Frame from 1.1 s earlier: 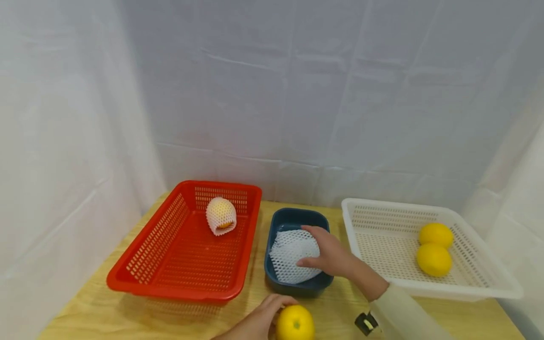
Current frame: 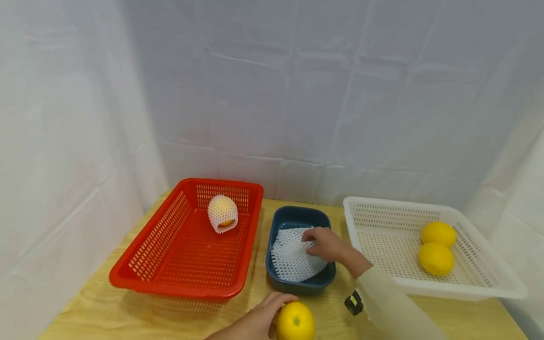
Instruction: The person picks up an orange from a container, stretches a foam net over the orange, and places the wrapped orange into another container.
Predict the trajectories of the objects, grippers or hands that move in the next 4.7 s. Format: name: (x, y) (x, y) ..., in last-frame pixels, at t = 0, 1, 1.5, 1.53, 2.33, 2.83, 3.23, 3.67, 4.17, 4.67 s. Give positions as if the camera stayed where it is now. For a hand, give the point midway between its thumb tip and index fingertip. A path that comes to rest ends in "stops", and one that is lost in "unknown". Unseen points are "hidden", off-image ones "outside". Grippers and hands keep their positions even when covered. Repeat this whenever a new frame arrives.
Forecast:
white foam net: (298, 256) (302, 248) (302, 262) (301, 263) (298, 293) (300, 278) (303, 297) (298, 314) (297, 321) (297, 319)
left hand: (287, 315) (271, 265) (268, 248) (268, 248) (278, 266) (275, 267) (277, 295) (268, 316) (270, 323) (267, 310)
right hand: (297, 245) (310, 243) (307, 257) (307, 255) (292, 254) (300, 275) (303, 288) (307, 303) (305, 314) (307, 307)

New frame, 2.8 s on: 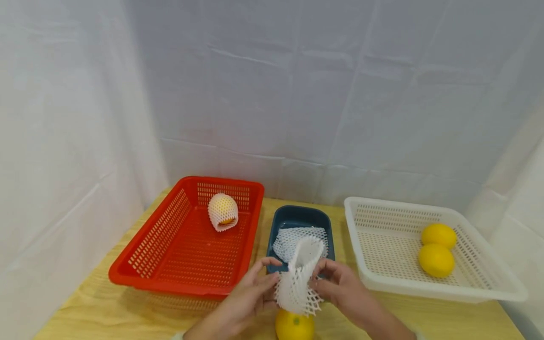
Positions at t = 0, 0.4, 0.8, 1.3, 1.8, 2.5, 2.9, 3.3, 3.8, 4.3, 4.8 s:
yellow orange: (295, 323) (295, 323) (295, 323) (297, 322) (295, 320) (299, 318) (302, 291) (302, 285) stops
white foam net: (301, 278) (303, 297) (298, 314) (297, 321) (296, 319) (300, 313) (305, 287) (304, 278) (306, 279) stops
left hand: (275, 267) (277, 294) (267, 315) (269, 322) (267, 309) (273, 303) (280, 269) (278, 261) (281, 262) stops
right hand: (300, 274) (303, 288) (307, 303) (305, 313) (307, 307) (304, 292) (305, 266) (307, 266) (311, 262) (305, 266) (312, 264)

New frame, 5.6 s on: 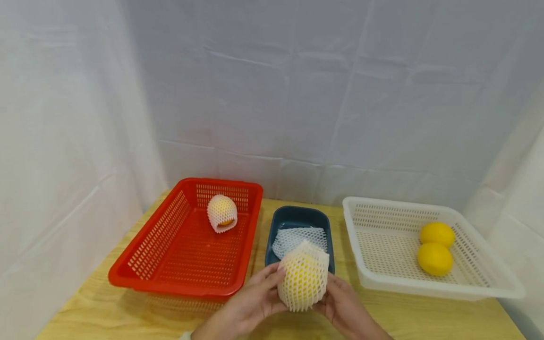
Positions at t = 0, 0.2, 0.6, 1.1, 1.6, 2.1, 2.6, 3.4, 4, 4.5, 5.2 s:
yellow orange: (303, 279) (302, 277) (306, 275) (302, 272) (299, 271) (304, 286) (302, 296) (300, 307) (302, 308) (298, 299) (294, 294)
white foam net: (303, 277) (302, 275) (303, 277) (301, 274) (298, 273) (303, 287) (301, 297) (300, 305) (302, 305) (298, 299) (294, 294)
left hand: (280, 261) (279, 261) (278, 263) (277, 261) (273, 264) (273, 262) (280, 277) (284, 289) (285, 291) (279, 280) (282, 276)
right hand: (304, 267) (308, 262) (312, 264) (306, 266) (310, 261) (309, 267) (306, 276) (297, 287) (298, 289) (301, 278) (301, 272)

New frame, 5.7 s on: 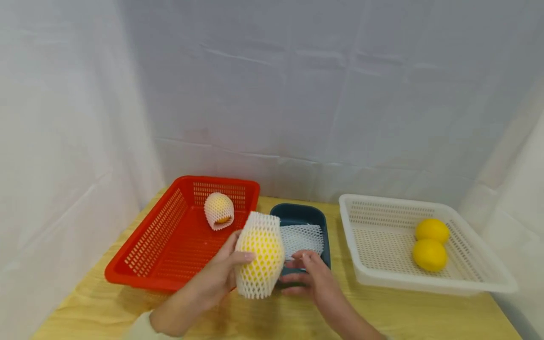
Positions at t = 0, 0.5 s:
yellow orange: (260, 256) (215, 192)
white foam net: (259, 256) (214, 191)
left hand: (248, 237) (206, 184)
right hand: (288, 251) (230, 258)

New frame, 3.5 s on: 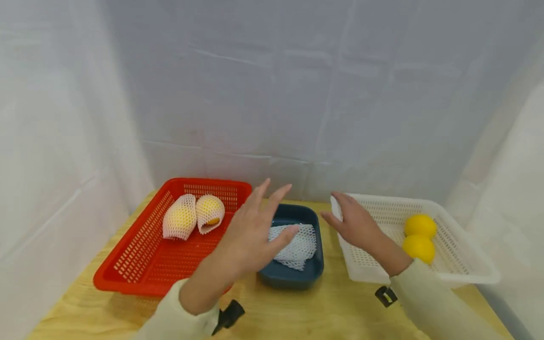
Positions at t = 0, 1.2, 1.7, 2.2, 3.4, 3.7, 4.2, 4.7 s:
yellow orange: (418, 250) (414, 246) (415, 242) (417, 238) (355, 229) (326, 254) (302, 275) (296, 284)
left hand: (286, 206) (344, 245) unknown
right hand: (319, 202) (398, 227) unknown

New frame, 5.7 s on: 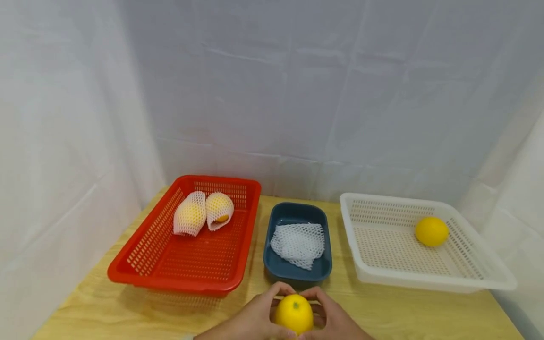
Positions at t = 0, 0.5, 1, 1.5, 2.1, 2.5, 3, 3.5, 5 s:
white foam net: (298, 244) (298, 244) (298, 244) (298, 244) (295, 243) (294, 242) (293, 239) (296, 238) (296, 284)
left hand: (288, 305) (287, 299) (287, 300) (287, 300) (286, 302) (286, 302) (287, 301) (285, 300) (273, 249)
right hand: (290, 303) (293, 295) (304, 259) (295, 227) (300, 246) (299, 242) (299, 235) (303, 229) (299, 253)

